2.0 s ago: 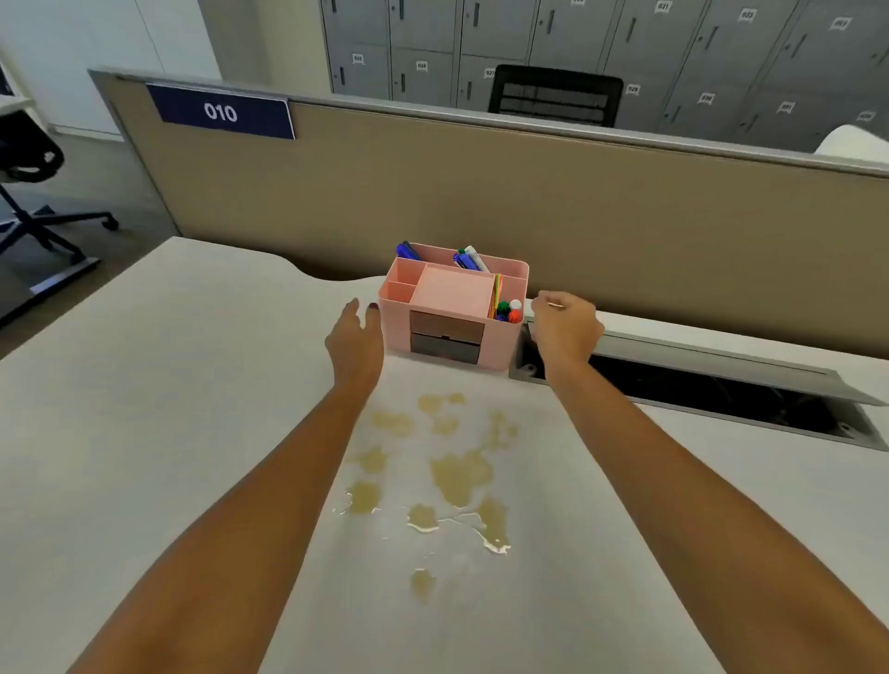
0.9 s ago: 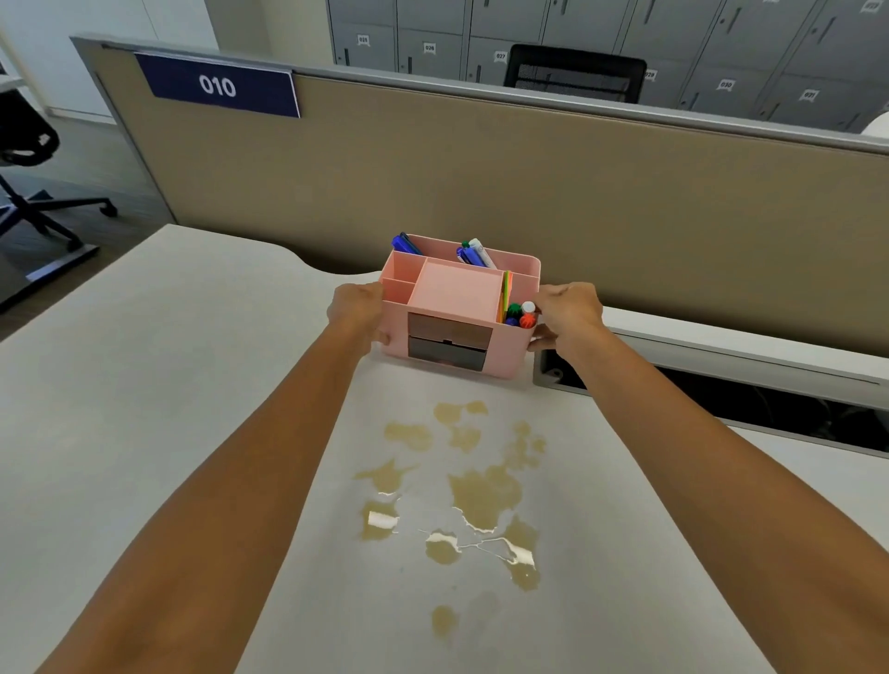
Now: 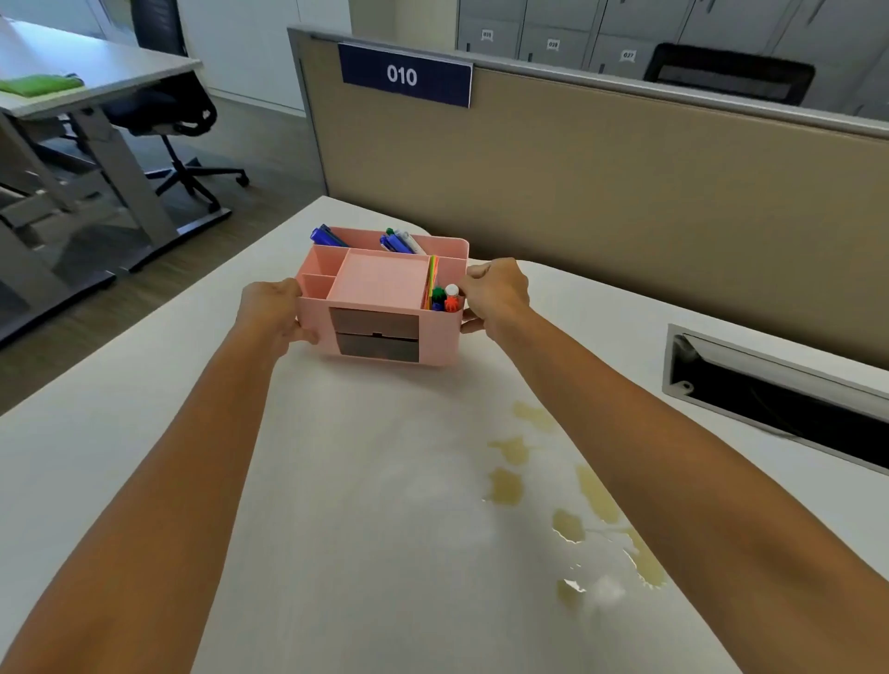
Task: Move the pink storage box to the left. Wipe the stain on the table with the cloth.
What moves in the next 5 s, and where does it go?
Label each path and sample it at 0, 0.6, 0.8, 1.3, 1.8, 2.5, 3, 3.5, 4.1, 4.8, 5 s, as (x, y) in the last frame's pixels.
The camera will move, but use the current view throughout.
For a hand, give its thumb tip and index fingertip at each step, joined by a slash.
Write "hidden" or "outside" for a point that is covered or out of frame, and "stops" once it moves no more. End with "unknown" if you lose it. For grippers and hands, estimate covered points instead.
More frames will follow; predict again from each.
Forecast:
left hand: (299, 290)/(297, 288) (286, 300)/(283, 300) (286, 293)/(258, 303) (451, 424)/(402, 378) outside/(764, 593) outside outside outside outside (465, 589)/(438, 527) (456, 587)/(428, 529)
right hand: (458, 276)/(461, 277) (447, 289)/(454, 284) (479, 297)/(477, 303) (591, 424)/(582, 398) outside outside outside outside outside outside/(713, 594) (667, 629)/(738, 552)

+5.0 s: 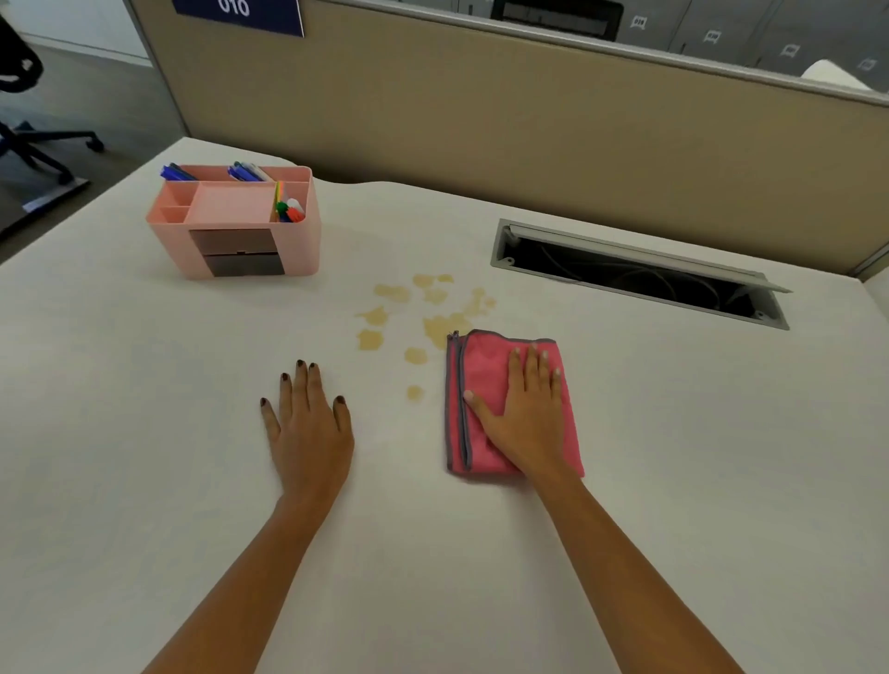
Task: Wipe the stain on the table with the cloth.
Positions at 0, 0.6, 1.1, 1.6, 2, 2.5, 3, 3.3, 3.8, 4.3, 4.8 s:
pink cloth with gray trim: (511, 404) (512, 403) (438, 460) (495, 413) (399, 454) (458, 419) (518, 392) (418, 426) (459, 379) (479, 367) (408, 376)
left hand: (334, 404)/(310, 374) (304, 411)/(270, 390) (304, 413)/(271, 390) (293, 421)/(269, 390) (292, 421)/(270, 395) (294, 420)/(270, 390) (293, 427)/(267, 394) stops
right hand: (470, 389)/(522, 345) (506, 375)/(515, 347) (387, 454)/(411, 393) (482, 383)/(493, 358) (371, 435)/(364, 401) (438, 387)/(442, 359) (506, 366)/(515, 341) (396, 409)/(389, 375) (442, 355)/(448, 332) (468, 342)/(474, 319) (390, 352)/(392, 325)

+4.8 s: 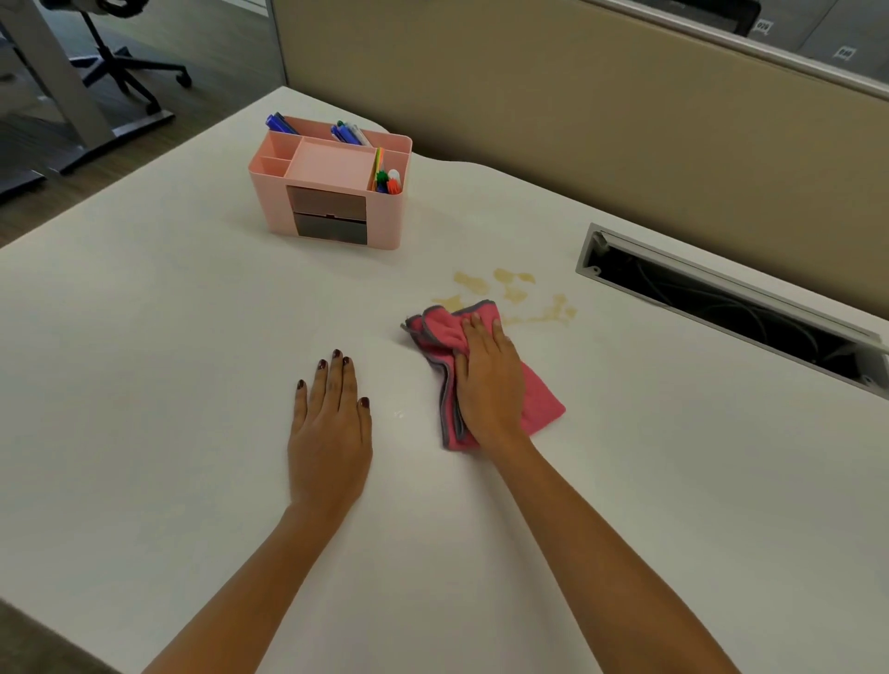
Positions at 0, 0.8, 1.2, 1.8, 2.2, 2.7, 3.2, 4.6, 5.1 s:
pink cloth with gray trim: (481, 375) (446, 372) (514, 379) (448, 382) (474, 426) (531, 406) (420, 382) (466, 439) (531, 368)
left hand: (356, 402)/(338, 366) (352, 393)/(312, 356) (326, 396)/(284, 372) (328, 396)/(286, 371) (325, 397)/(285, 372) (324, 398)/(285, 372) (318, 399)/(285, 371) (322, 399)/(284, 372) (314, 402)/(283, 371)
right hand: (464, 346)/(470, 318) (433, 364)/(399, 343) (497, 348)/(476, 329) (412, 384)/(392, 368) (436, 418)/(418, 418) (524, 372)/(521, 348) (395, 363)/(380, 337) (456, 405)/(453, 372) (566, 348)/(576, 316)

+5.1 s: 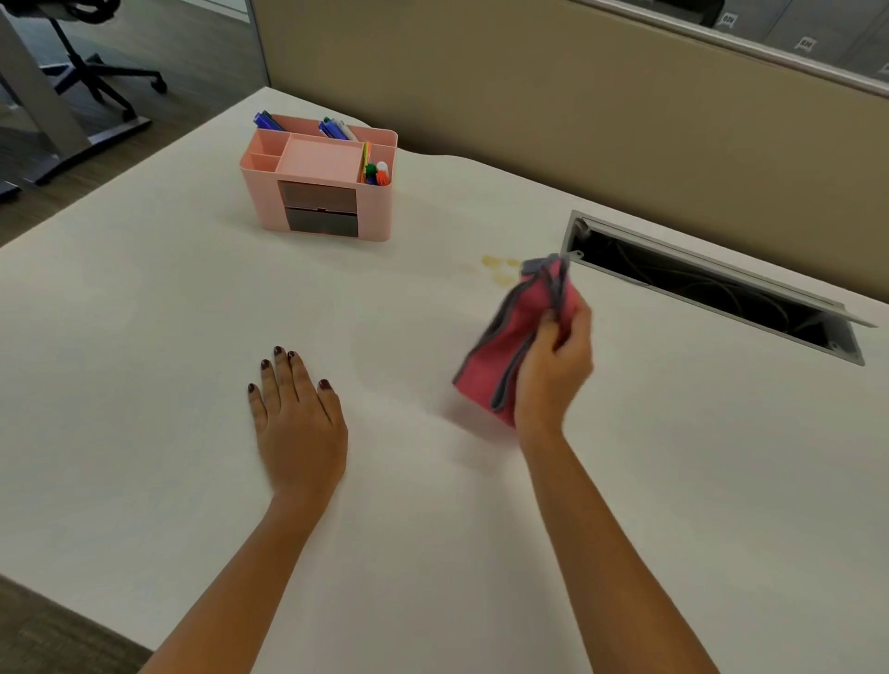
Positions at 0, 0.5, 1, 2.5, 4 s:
pink cloth with gray trim: (522, 342) (489, 378) (474, 392) (485, 328) (447, 314)
left hand: (317, 385)/(285, 359) (326, 384)/(287, 362) (333, 385)/(291, 363) (379, 363)/(323, 340) (377, 362)/(324, 340)
right hand: (555, 320)/(563, 291) (460, 358)/(467, 324) (455, 382)/(443, 347) (469, 315)/(455, 288) (424, 295)/(409, 283)

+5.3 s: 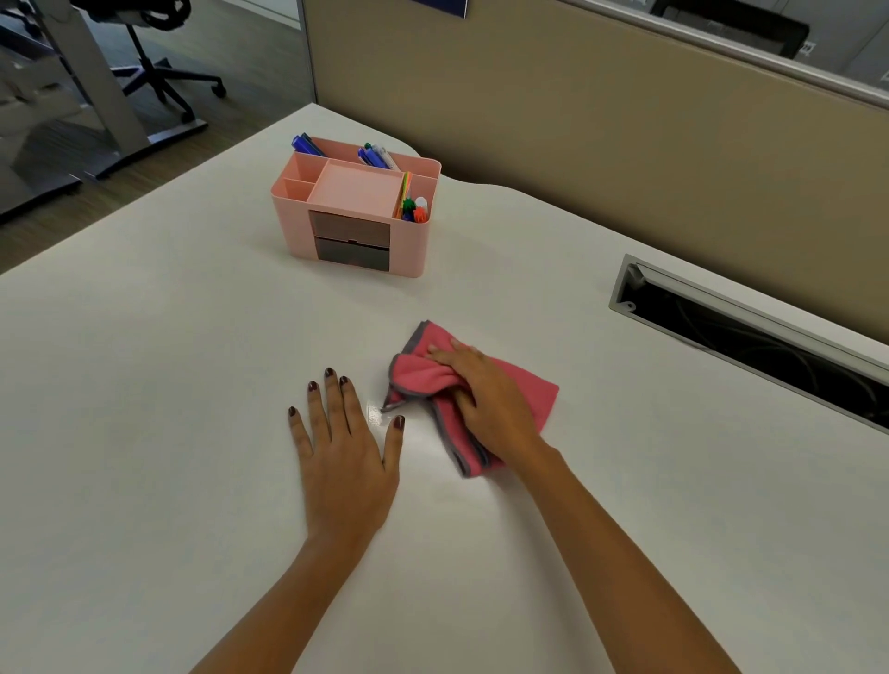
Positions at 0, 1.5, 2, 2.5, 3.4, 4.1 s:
pink cloth with gray trim: (468, 396) (497, 325) (394, 372) (419, 429) (579, 471) (549, 485)
left hand: (393, 420)/(340, 387) (351, 396)/(305, 360) (338, 393)/(307, 365) (331, 416)/(308, 381) stops
right hand: (454, 382)/(432, 352) (478, 305)/(475, 282) (371, 362)/(351, 331) (423, 436)/(375, 427) (576, 455)/(552, 418) (537, 476)/(537, 426)

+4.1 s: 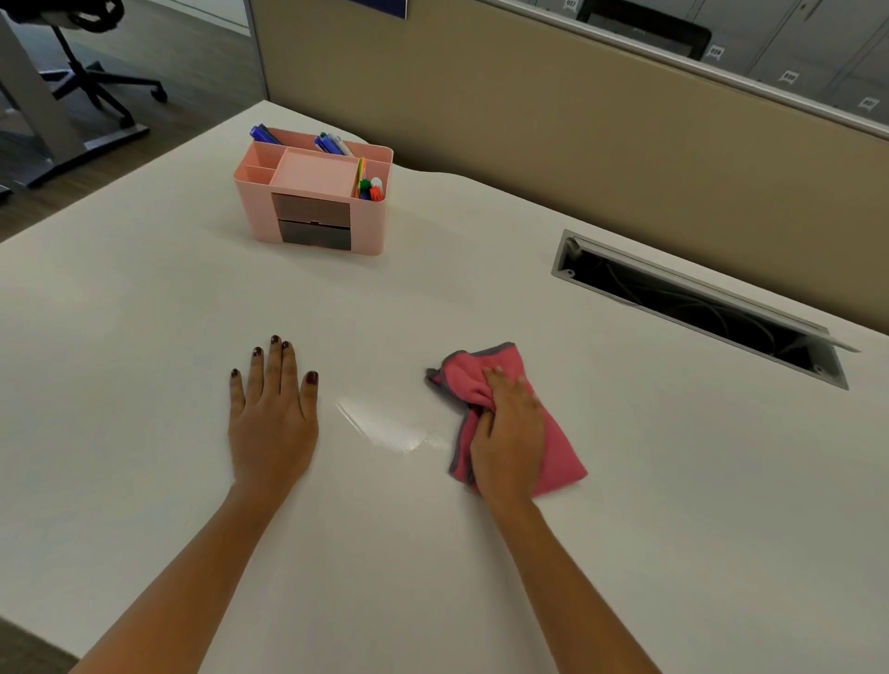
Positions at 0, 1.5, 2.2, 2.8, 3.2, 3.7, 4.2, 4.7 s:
pink cloth with gray trim: (506, 420) (458, 456) (557, 433) (383, 462) (572, 409) (402, 440) (557, 358) (510, 293)
left hand: (308, 378)/(281, 348) (292, 396)/(260, 365) (295, 397)/(259, 367) (290, 400)/(262, 370) (292, 397)/(262, 366) stops
right hand: (494, 413)/(492, 372) (467, 471)/(420, 479) (547, 422)/(550, 387) (380, 441)/(372, 404) (581, 388)/(587, 372) (398, 431)/(403, 391) (571, 342)/(574, 332) (504, 280)/(512, 268)

